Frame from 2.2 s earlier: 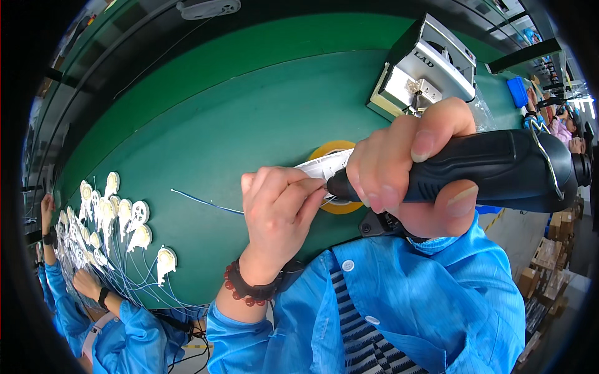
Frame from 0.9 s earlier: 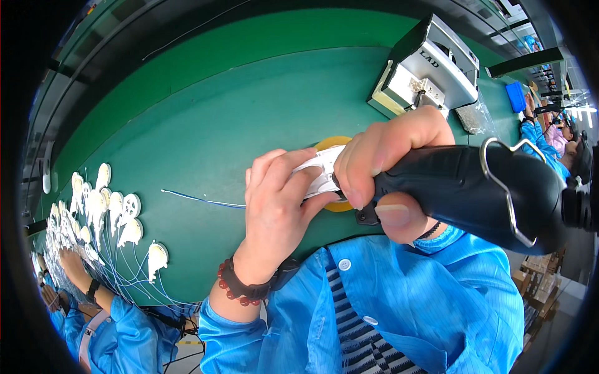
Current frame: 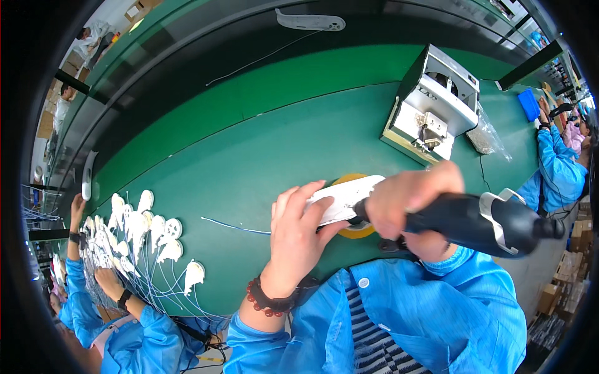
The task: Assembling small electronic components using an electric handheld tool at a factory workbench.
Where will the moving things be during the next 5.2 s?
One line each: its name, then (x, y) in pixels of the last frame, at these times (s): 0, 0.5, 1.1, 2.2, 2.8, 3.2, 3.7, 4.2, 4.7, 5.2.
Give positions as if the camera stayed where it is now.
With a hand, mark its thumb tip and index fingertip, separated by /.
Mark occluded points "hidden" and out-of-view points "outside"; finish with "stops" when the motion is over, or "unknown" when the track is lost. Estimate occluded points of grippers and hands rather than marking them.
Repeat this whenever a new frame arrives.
black electric screwdriver: (459, 219) (412, 175) (386, 173) (434, 156) (435, 159) (434, 161) (432, 170) (432, 174) (413, 247) (358, 301)
white curved plastic housing with blue wire: (335, 201) (278, 142) (287, 75) (312, 69) stops
left hand: (336, 224)/(327, 201) (243, 176)/(231, 159) (256, 99)/(255, 86) (312, 178)/(309, 175) (312, 176)/(310, 173) (300, 167)/(302, 171) (262, 177)/(265, 180) (245, 197)/(252, 193) (251, 205)/(255, 205) (291, 203)/(296, 201)
right hand: (412, 254)/(407, 196) (371, 188)/(382, 166) (365, 191)/(370, 165) (397, 165)/(398, 153) (406, 163)/(404, 147) (408, 165)/(405, 148) (405, 176)/(403, 154) (403, 179)/(402, 157) (378, 236)/(378, 213) (370, 308)/(319, 274)

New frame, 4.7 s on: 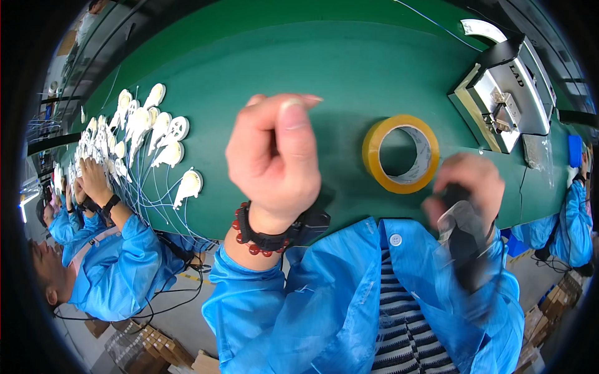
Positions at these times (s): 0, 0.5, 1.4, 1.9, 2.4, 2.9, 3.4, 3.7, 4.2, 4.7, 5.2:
black electric screwdriver: (463, 229) (371, 267) (369, 262) (366, 260) (365, 263) (375, 263) (569, 153) (497, 72) (478, 74) (472, 75) (463, 71)
left hand: (296, 105)/(301, 107) (349, 120)/(354, 121) (326, 106)/(330, 107) (329, 103)/(332, 105) (321, 89)/(332, 96) (349, 83)/(351, 93) (360, 88)/(355, 94) (365, 92)/(357, 99) stops
right hand: (430, 201)/(439, 173) (378, 278)/(341, 221) (368, 276)/(338, 211) (368, 275)/(339, 208) (370, 276)/(346, 226) (383, 274)/(355, 235) (586, 203)/(569, 110) (480, 56)/(473, 50) (420, 72)/(430, 62) (421, 82)/(432, 59) (423, 80)/(434, 51)

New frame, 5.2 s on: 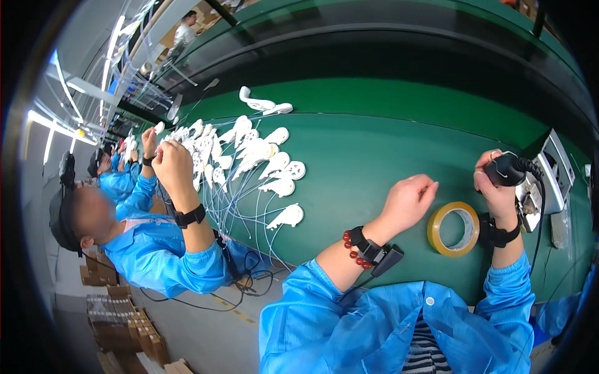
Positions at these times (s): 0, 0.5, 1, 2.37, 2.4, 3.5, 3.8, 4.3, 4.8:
black electric screwdriver: (502, 171) (503, 168) (502, 168) (504, 163) (506, 162) (488, 145) (483, 145) (497, 158) (508, 184)
white curved plastic housing with blue wire: (261, 103) (261, 103) (261, 103) (261, 103) (261, 103) (390, 124) (393, 190) (407, 207) (407, 207)
left hand: (434, 185)/(430, 188) (438, 185)/(432, 190) (438, 185)/(431, 191) (435, 185)/(431, 187) (434, 183)/(431, 186) (408, 124)/(408, 109) (418, 191)/(429, 171) (390, 300)/(399, 294) (312, 242)/(317, 241)
right hand: (475, 178)/(484, 156) (480, 173)/(487, 158) (479, 171)/(485, 161) (479, 168)/(487, 154) (481, 166)/(487, 155) (468, 153)/(471, 156) (462, 157)/(467, 156) (472, 165)/(477, 164) (483, 186)/(489, 174)

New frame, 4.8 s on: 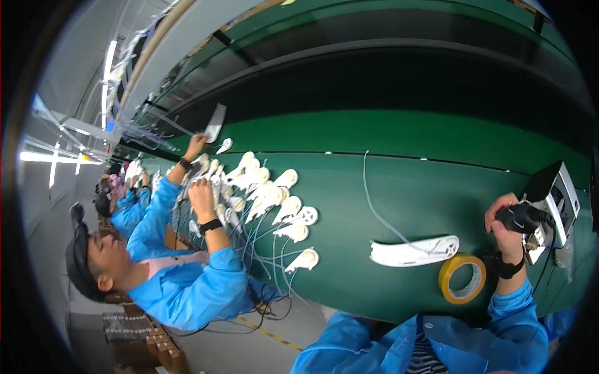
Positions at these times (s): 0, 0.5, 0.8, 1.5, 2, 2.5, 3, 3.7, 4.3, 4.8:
black electric screwdriver: (515, 218) (518, 230) (498, 212) (546, 294) (542, 282) (573, 289) (575, 264) (566, 269) (527, 299) (525, 296)
white curved plastic housing with blue wire: (415, 252) (415, 252) (415, 252) (415, 252) (425, 262) (445, 279) (444, 278) (447, 280) (442, 281) (441, 281)
left hand: (328, 271)/(332, 269) (250, 150)/(252, 151) (237, 144)/(235, 147) (384, 335)/(400, 320) (425, 279)/(445, 251) (442, 296)/(462, 272) (444, 293)/(461, 272) (453, 297)/(457, 263) stops
right hand: (490, 221)/(497, 207) (488, 235)/(497, 214) (470, 220)/(478, 209) (529, 284)/(534, 280) (527, 274)/(529, 266) (574, 289)/(576, 268) (564, 249)/(564, 237) (559, 259)/(552, 250) (498, 321)/(507, 276) (479, 314)/(495, 276)

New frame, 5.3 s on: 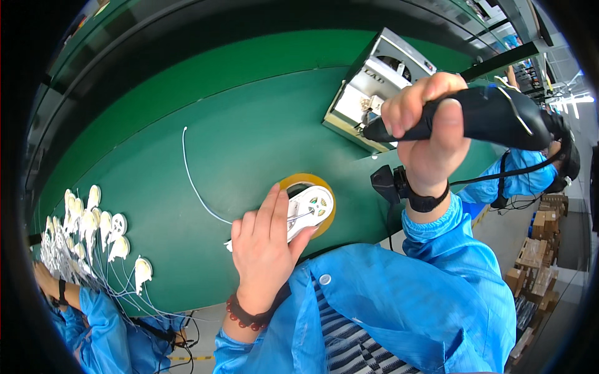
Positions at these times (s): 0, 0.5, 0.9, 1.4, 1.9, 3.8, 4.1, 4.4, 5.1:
black electric screwdriver: (463, 117) (456, 104) (453, 100) (435, 195) (413, 236) (454, 102) (438, 94) (419, 207) (377, 244)
right hand: (442, 107)/(428, 100) (430, 85)/(427, 86) (423, 83)/(421, 88) (448, 234)/(411, 171) (389, 290)/(367, 226) (429, 85)/(422, 93) (412, 80)/(408, 91) (439, 253)/(393, 186) (330, 300)/(314, 234)

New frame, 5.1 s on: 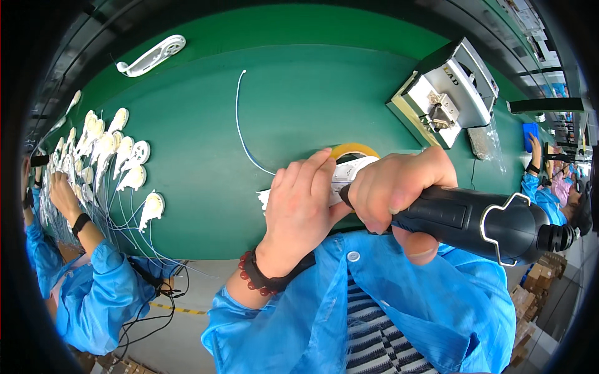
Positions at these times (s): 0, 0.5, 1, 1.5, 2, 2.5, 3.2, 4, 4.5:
black electric screwdriver: (454, 220) (451, 217) (467, 194) (480, 162) (509, 166) (503, 162) (265, 72) (311, 56) (497, 156)
white curved plastic housing with blue wire: (323, 185) (322, 184) (321, 183) (325, 184) (335, 199) (256, 164) (330, 204) (324, 188) (341, 179)
left hand: (343, 200)/(330, 164) (342, 200)/(330, 163) (350, 198)/(331, 162) (350, 206)/(331, 158) (337, 216)/(333, 183) (224, 138)/(267, 130) (342, 222)/(324, 172) (327, 213)/(310, 173) (347, 210)/(339, 188)
right hand: (389, 273)/(395, 198) (414, 266)/(405, 195) (457, 251)/(423, 174) (505, 184)/(449, 135) (571, 196)/(556, 156) (553, 174)/(523, 139) (220, 102)/(227, 96) (288, 1)/(268, 30) (545, 153)/(507, 125)

